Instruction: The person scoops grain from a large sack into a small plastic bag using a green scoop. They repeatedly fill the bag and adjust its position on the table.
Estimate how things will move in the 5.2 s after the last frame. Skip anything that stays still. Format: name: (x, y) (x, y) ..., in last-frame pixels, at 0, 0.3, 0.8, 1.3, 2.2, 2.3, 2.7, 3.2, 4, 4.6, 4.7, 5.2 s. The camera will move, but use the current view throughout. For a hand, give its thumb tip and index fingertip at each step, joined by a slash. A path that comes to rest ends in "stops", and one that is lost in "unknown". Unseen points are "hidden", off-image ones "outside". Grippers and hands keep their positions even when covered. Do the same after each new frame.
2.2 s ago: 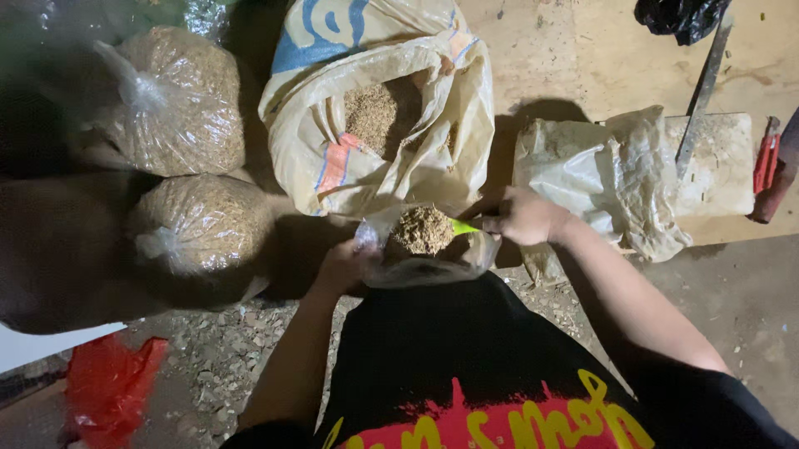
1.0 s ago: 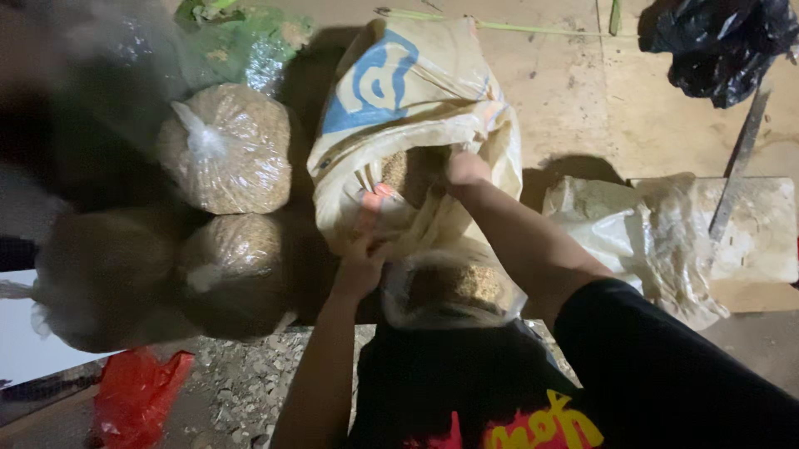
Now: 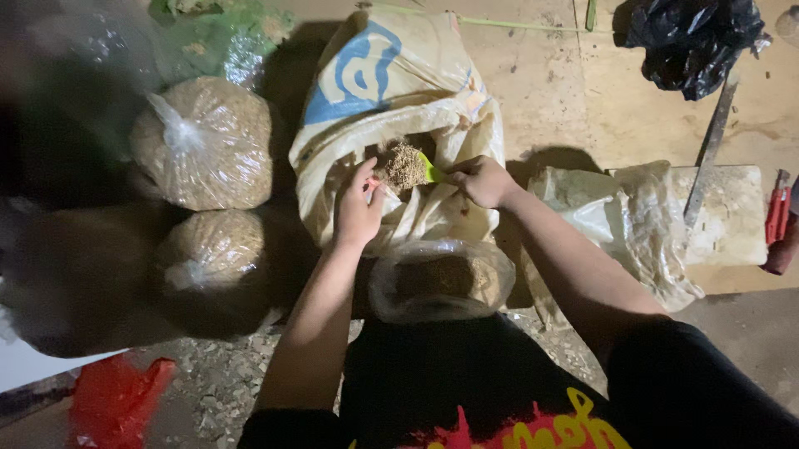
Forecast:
green plastic scoop: (427, 171) (454, 219) (459, 284) (454, 179) (417, 184) (413, 188) (403, 184) (425, 176) (446, 267) (408, 150) stops
left hand: (383, 186)/(375, 158) (379, 223)/(371, 207) (386, 291)/(388, 279) (387, 247)/(384, 242) (381, 183)/(366, 160) (382, 200)/(369, 163) (389, 193)/(380, 153) (388, 183)/(379, 150) (366, 268)/(363, 258) (393, 175)/(397, 165) (385, 170)/(389, 157) (382, 163)/(379, 140)
right hand: (455, 176)/(446, 171) (489, 224)/(474, 216) (530, 298)/(524, 296) (494, 208)/(488, 198) (429, 198)/(432, 190) (429, 194)/(419, 185) (429, 202)/(408, 183) (444, 188)/(436, 179) (498, 281)/(475, 265) (443, 175)/(436, 158) (430, 170)/(432, 159) (412, 180)/(417, 183)

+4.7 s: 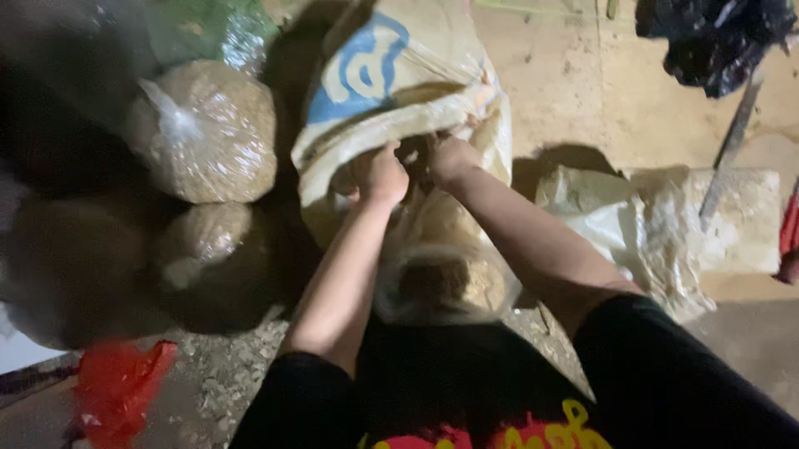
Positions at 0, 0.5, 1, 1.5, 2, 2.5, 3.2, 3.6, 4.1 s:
green plastic scoop: (415, 146) (412, 145) (417, 158) (449, 188) (473, 261) (466, 234) (489, 250) (508, 234) (451, 169)
small open clear plastic bag: (447, 284) (447, 284) (447, 284) (447, 284) (447, 284) (443, 281) (440, 291) (441, 297) (426, 302)
left hand: (391, 166)/(395, 152) (389, 158)/(385, 133) (402, 162)/(400, 128) (394, 190)/(394, 171) (371, 254)/(367, 243) (386, 282)/(368, 272) (380, 277)/(374, 281) (380, 298)/(371, 298) (393, 224)/(395, 216)
right hand: (438, 167)/(440, 156) (418, 175)/(423, 178) (432, 187)/(422, 166) (470, 210)/(456, 197) (501, 283)/(481, 266) (518, 266)/(508, 249) (509, 282)/(524, 272) (514, 279)/(535, 267) (482, 194)/(484, 189)

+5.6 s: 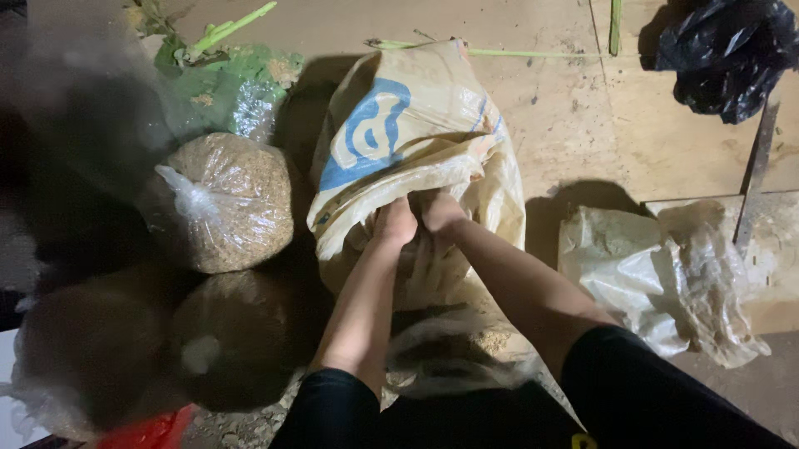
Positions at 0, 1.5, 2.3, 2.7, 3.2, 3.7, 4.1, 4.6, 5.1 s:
green plastic scoop: hidden (499, 327) (493, 368) (483, 361) (478, 346) (509, 325) (487, 324) (470, 264) (435, 188)
left hand: (403, 208)/(399, 177) (377, 285)/(381, 274) (385, 310)/(392, 308) (387, 318)/(392, 323) (429, 369)/(433, 339) (436, 363)/(439, 352) (474, 386)/(470, 375) (420, 311)/(424, 305) (423, 226)/(424, 203)
right hand: (425, 207)/(422, 199) (528, 343)/(512, 325) (510, 385)/(508, 368) (522, 395)/(525, 377) (510, 396)/(510, 378) (521, 394)/(512, 383) (508, 395)/(497, 386) (506, 306)/(495, 306) (462, 207)/(464, 208)

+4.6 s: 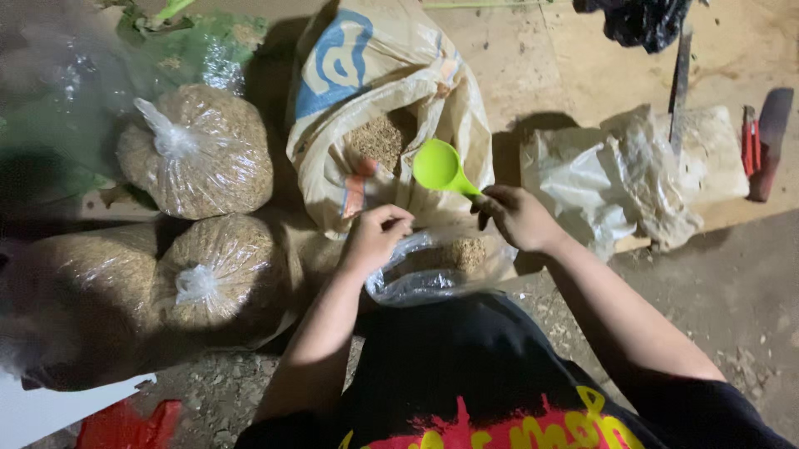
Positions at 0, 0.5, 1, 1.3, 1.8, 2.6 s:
green plastic scoop: (447, 172) (408, 125) (407, 150) (408, 154) (419, 143) (456, 196)
left hand: (407, 225)/(410, 220) (401, 157)/(399, 137) (379, 178)/(367, 152) (390, 172)/(365, 141) (394, 160)/(379, 127) (382, 223)/(375, 209)
right hand: (483, 203)/(474, 209) (435, 140)/(437, 143) (419, 170)/(419, 156) (414, 155)/(410, 149) (438, 149)/(433, 145) (496, 202)/(474, 192)

